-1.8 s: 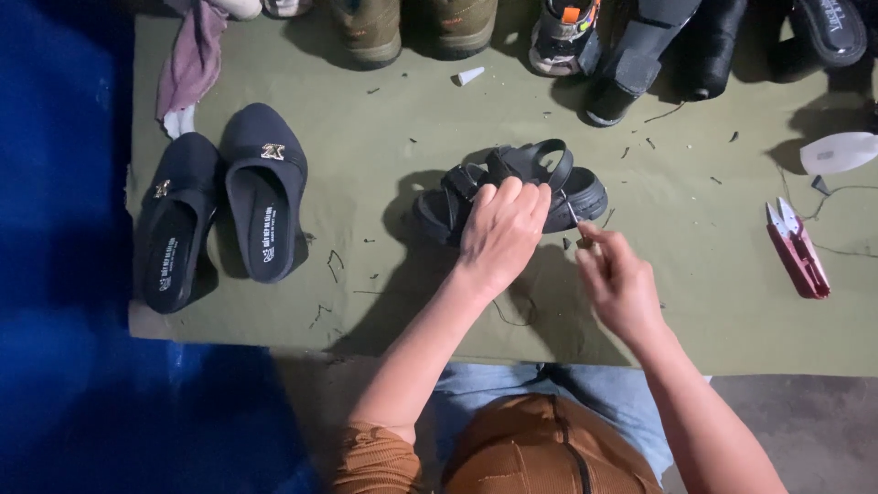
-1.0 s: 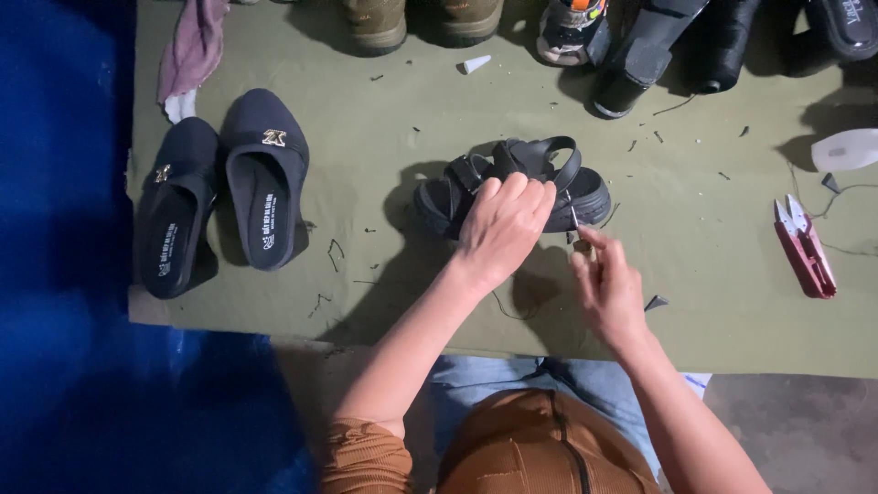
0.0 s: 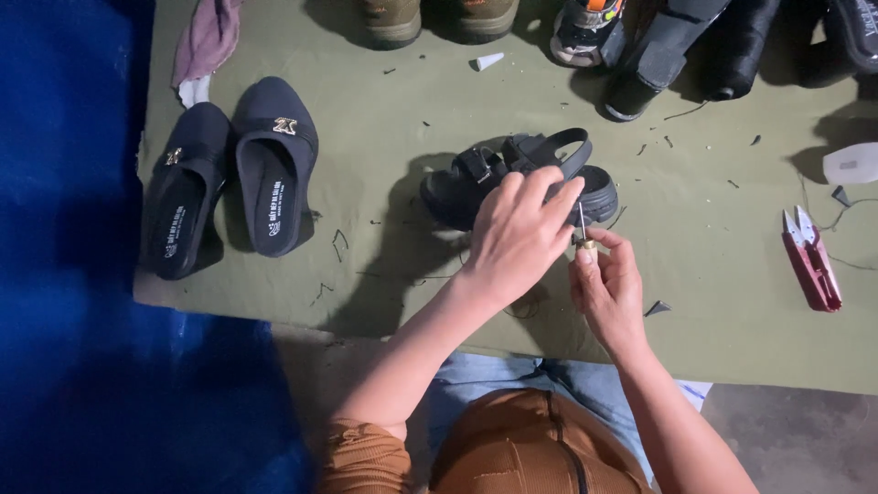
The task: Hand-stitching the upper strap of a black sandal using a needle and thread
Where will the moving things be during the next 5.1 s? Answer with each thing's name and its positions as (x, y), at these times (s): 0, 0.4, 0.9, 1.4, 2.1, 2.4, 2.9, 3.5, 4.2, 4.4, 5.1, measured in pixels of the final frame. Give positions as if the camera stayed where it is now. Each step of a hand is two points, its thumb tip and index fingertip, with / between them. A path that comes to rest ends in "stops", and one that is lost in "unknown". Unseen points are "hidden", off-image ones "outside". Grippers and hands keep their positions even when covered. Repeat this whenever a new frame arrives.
black strappy sandal: (520, 176) (520, 174) (521, 173) (521, 176) (520, 178) (517, 180) (519, 198) stops
black stitching thread: (521, 313) (521, 313) (521, 313) (521, 313) (521, 313) (521, 313) (527, 315) (532, 268) (601, 277) (594, 269) (601, 244)
left hand: (561, 221)/(580, 182) (552, 222)/(556, 176) (548, 206)/(554, 186) (543, 217)/(552, 192) (546, 220)/(557, 192) (566, 253)/(564, 178) (534, 226)/(573, 195) (549, 304)/(599, 241) (550, 277)/(546, 245) (569, 277)/(586, 256) (570, 250)/(570, 223)
right hand: (583, 254)/(583, 234) (584, 246)/(590, 230) (593, 241)/(589, 226) (582, 248)/(592, 230) (581, 253)/(593, 234) (581, 256)/(595, 236) (575, 267)/(595, 244) (577, 273)/(585, 261) (618, 284)/(610, 283) (591, 280)/(591, 287) (597, 241)/(594, 241)

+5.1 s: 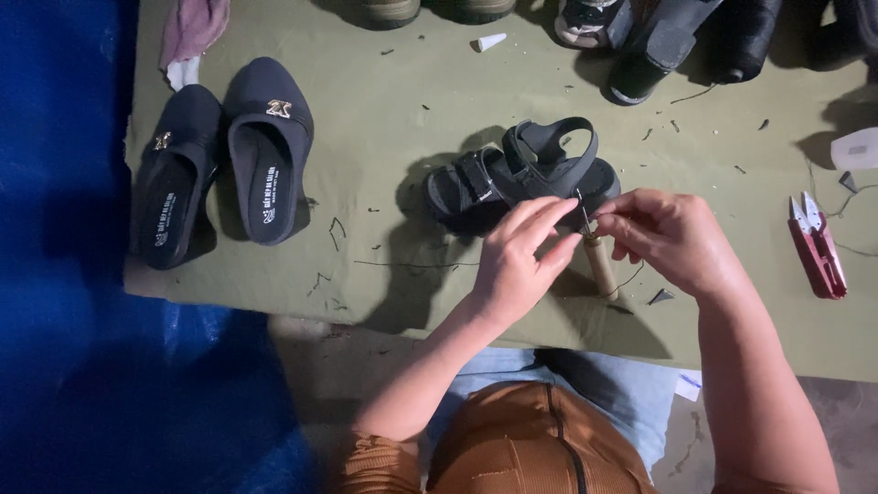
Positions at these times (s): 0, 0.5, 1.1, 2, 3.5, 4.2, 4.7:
black stitching thread: (604, 229) (589, 220) (588, 213) (606, 253) (526, 284) stops
left hand: (574, 234)/(575, 205) (575, 225)/(581, 212) (568, 215)/(573, 211) (569, 199)/(569, 205) (574, 169)/(573, 184) (554, 174)/(555, 199) (556, 182)/(554, 202)
right hand: (602, 224)/(598, 224) (603, 227)/(599, 227) (603, 214)/(600, 214) (606, 192)/(604, 184) (589, 218)/(592, 219) (586, 214)/(586, 217) (577, 232)/(588, 212)

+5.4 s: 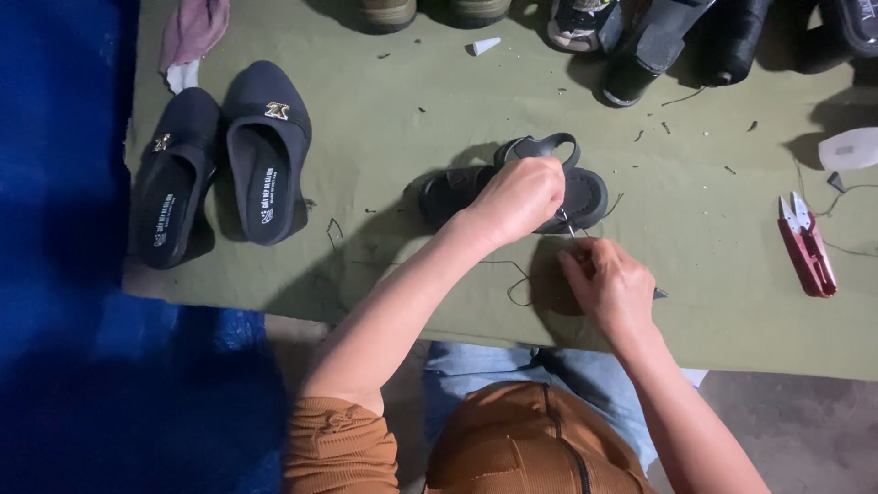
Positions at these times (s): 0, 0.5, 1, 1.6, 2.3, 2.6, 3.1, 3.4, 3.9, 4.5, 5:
black stitching thread: (520, 283) (519, 281) (520, 283) (533, 291) (573, 239) (584, 240) (548, 272) (528, 288) (527, 297) (522, 301) (525, 306)
left hand: (553, 194)/(541, 211) (539, 190)/(533, 212) (552, 191)/(551, 206) (568, 208)/(567, 210) (565, 222)/(561, 224) (566, 221)/(562, 226) (567, 225)/(566, 230) (559, 222)/(556, 227) (558, 220)/(553, 228) (561, 223)/(557, 228) (564, 226)/(561, 226)
right hand: (566, 260)/(581, 251) (561, 253)/(569, 246) (561, 249)/(571, 241) (566, 245)/(575, 239) (584, 253)/(593, 243) (599, 260)/(599, 255) (556, 281)/(561, 280) (521, 312)/(519, 309) (487, 324)/(488, 330) (476, 335)/(480, 341) (562, 289)/(574, 272)

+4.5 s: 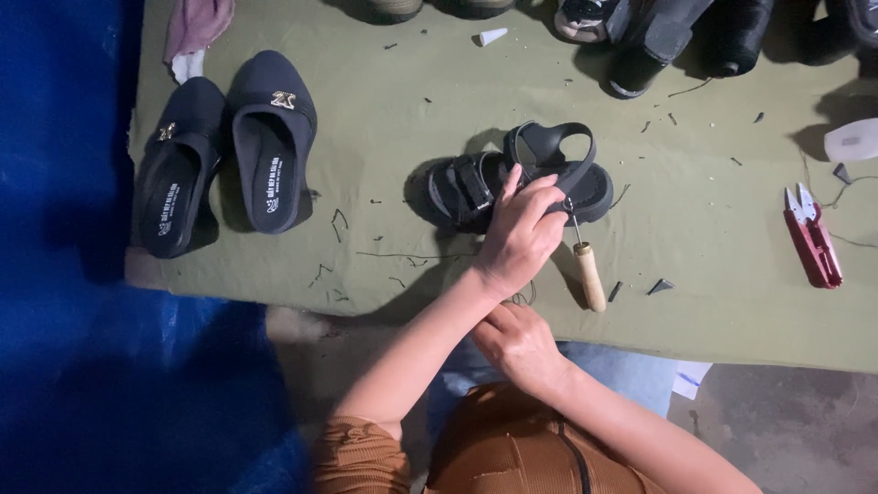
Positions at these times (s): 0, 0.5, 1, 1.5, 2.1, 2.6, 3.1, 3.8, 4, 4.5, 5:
black strappy sandal: (520, 174) (523, 174) (522, 167) stops
wooden-handled stitching awl: (583, 251) (583, 251) (586, 249) (592, 219) (593, 227) (582, 235) (585, 242) (586, 242) (588, 242) stops
left hand: (566, 212)/(561, 217) (569, 214)/(566, 215) (566, 208)/(563, 207) (565, 193)/(573, 175) (560, 195)/(570, 181) (560, 200)/(568, 186) stops
right hand: (479, 326)/(483, 332) (566, 279)/(578, 262) (571, 258)/(583, 238) (587, 223)/(577, 209) (604, 233)/(581, 219) (588, 240)/(572, 225) (577, 251)/(588, 229) (582, 247)/(585, 230) (572, 255)/(592, 234) (599, 247)/(580, 233) (581, 253)/(596, 231)

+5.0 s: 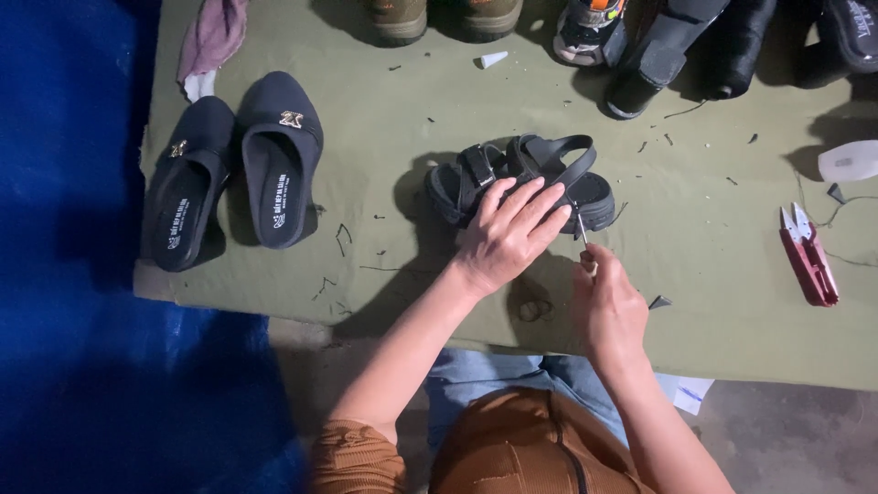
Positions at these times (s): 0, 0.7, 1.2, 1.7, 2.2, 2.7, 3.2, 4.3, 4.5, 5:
black strappy sandal: (521, 182) (522, 181) (520, 181) (522, 181) (522, 163) (525, 169) stops
wooden-handled stitching awl: (590, 262) (584, 263) (587, 262) (589, 262) (584, 278) (609, 277) (669, 213) (614, 229) stops
black stitching thread: (531, 303) (531, 303) (531, 303) (531, 303) (528, 294) (538, 289) stops
left hand: (560, 218)/(566, 209) (560, 217)/(566, 207) (558, 218)/(565, 207) (556, 217)/(567, 207) (558, 197)/(565, 183) (564, 200)/(572, 190) (559, 199)/(563, 205) (565, 213)/(576, 195) stops
right hand: (579, 270)/(594, 249) (584, 269)/(584, 252) (603, 266)/(583, 251) (577, 273)/(592, 252) (607, 280)/(586, 266) (620, 286)/(604, 265) (663, 234)/(679, 202) (588, 242)/(593, 246) (579, 233)/(600, 230) (586, 231)/(587, 231)

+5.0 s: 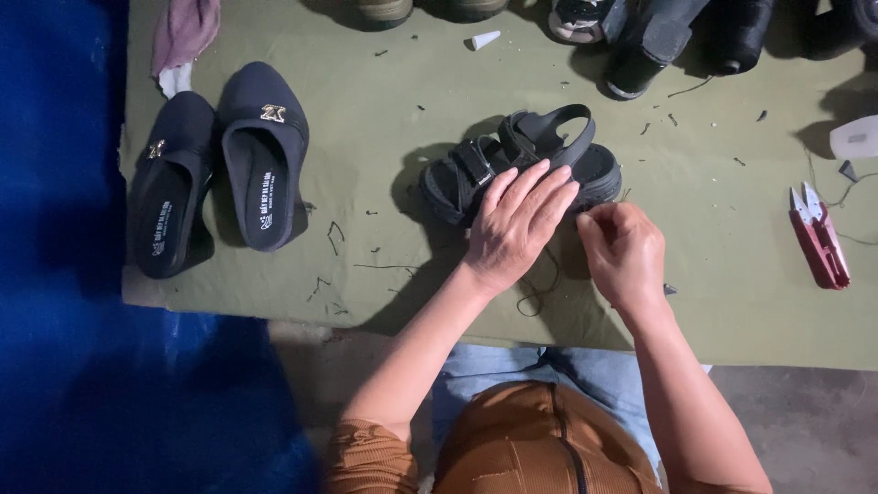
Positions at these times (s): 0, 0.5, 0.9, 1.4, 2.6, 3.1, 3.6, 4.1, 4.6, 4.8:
black stitching thread: (538, 284) (539, 285) (537, 286) (537, 287) (567, 287) (565, 288) stops
left hand: (562, 208)/(578, 183) (576, 218)/(574, 187) (565, 210)/(571, 186) (563, 209)/(571, 183) (575, 193)/(574, 185) (571, 187)/(569, 186) (570, 190)/(566, 191) (569, 204)/(563, 199) (569, 208)/(561, 208) (564, 214)/(557, 216)
right hand: (587, 222)/(589, 222) (597, 239)/(605, 242) (578, 206)/(600, 197) (587, 199)/(595, 201) (610, 275)/(615, 279) (626, 264)/(633, 265) (585, 232)/(603, 216) (583, 245)/(594, 229) (593, 253)/(603, 237) (595, 253)/(606, 239)

